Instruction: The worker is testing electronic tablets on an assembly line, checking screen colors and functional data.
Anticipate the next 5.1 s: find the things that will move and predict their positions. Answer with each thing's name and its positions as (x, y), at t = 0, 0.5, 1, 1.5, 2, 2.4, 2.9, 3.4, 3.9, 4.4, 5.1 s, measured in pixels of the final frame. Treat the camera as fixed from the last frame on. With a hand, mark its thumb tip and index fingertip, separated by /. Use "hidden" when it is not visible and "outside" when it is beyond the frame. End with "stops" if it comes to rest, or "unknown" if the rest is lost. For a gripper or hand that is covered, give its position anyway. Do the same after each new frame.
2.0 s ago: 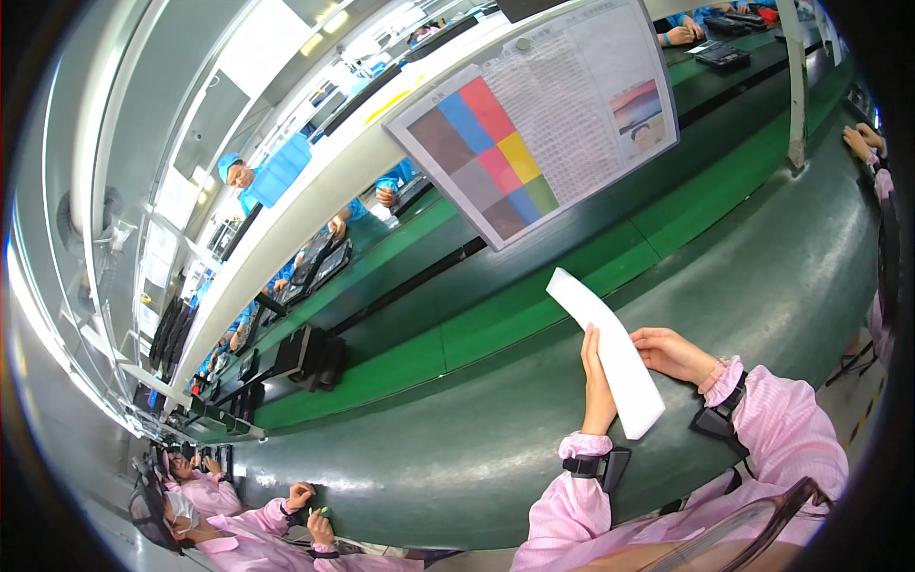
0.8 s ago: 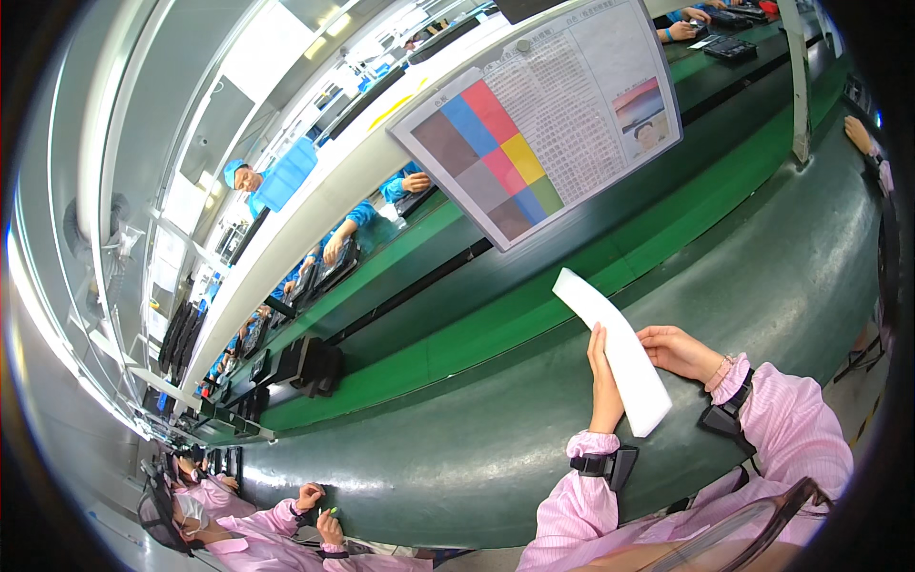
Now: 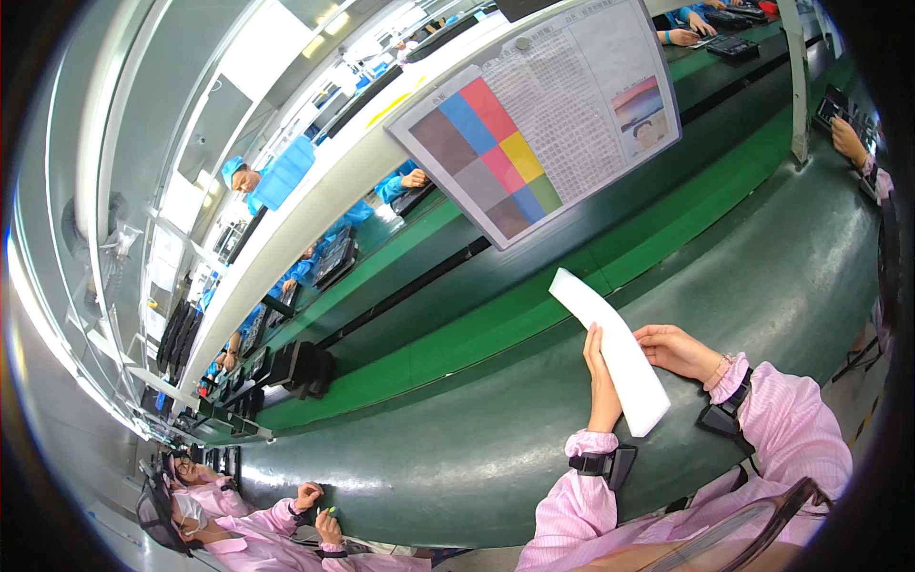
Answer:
white foam block: (620, 347) (620, 347) (616, 348) (615, 347) (622, 340) (628, 332) stops
left hand: (633, 361)/(598, 331) (632, 361)/(597, 331) (629, 358)/(595, 332) (613, 348)/(597, 333) (626, 348)/(602, 328) (643, 354)/(602, 323) stops

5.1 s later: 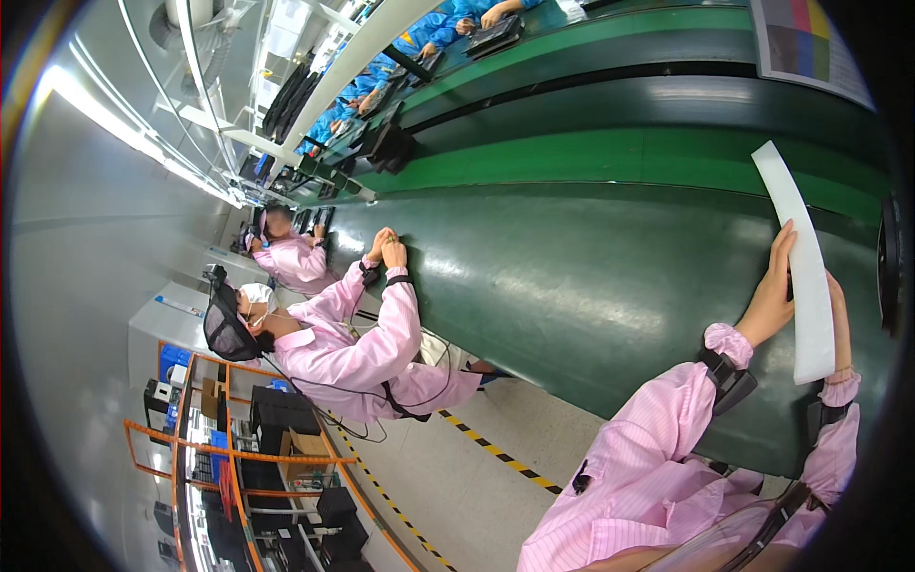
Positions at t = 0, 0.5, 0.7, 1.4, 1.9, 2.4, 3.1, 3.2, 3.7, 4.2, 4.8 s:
white foam block: (806, 259) (805, 262) (807, 260) (812, 245) (818, 248) (819, 260) (803, 273) (792, 275) (787, 265) (789, 274) (804, 280)
right hand: (823, 274)/(806, 262) (820, 280)/(805, 267) (823, 280)/(809, 269) (764, 259)/(754, 249) (753, 263)/(746, 252) (751, 265)/(744, 253) (821, 292)/(811, 277) (812, 288)/(802, 275) (800, 278)/(789, 266) (796, 279)/(785, 274) (816, 293)/(805, 280)

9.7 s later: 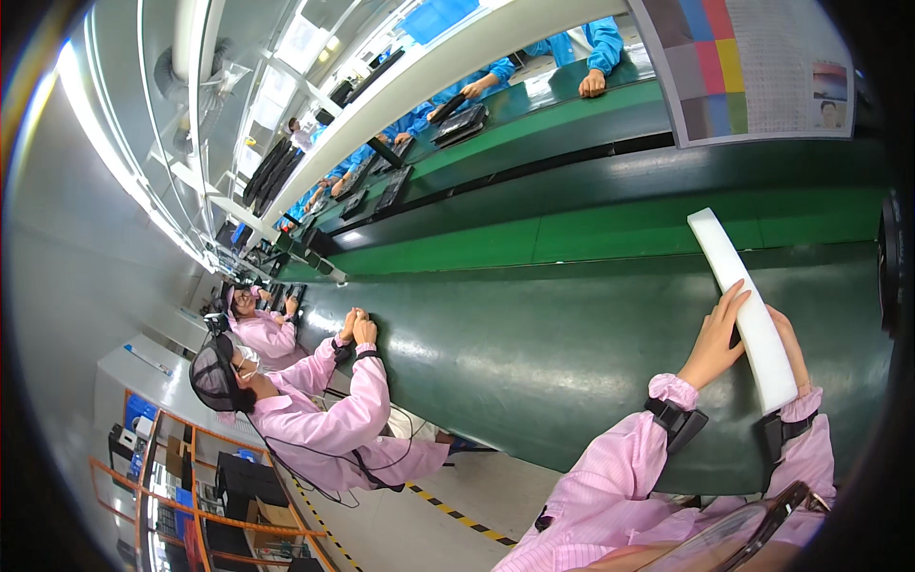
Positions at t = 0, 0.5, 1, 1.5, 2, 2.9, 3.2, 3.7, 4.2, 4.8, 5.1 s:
white foam block: (748, 305) (746, 304) (744, 304) (738, 314) (734, 310) (732, 312) (730, 312) (732, 314) (735, 314) (747, 313) (736, 316)
right hand: (764, 314)/(751, 310) (763, 314)/(750, 310) (760, 314)/(747, 310) (750, 321)/(739, 317) (740, 319)/(727, 315) (739, 321)/(728, 315) (740, 323)/(729, 316) (739, 319)/(727, 315) (744, 320)/(731, 316) (778, 312)/(771, 304) (710, 354)/(711, 344)

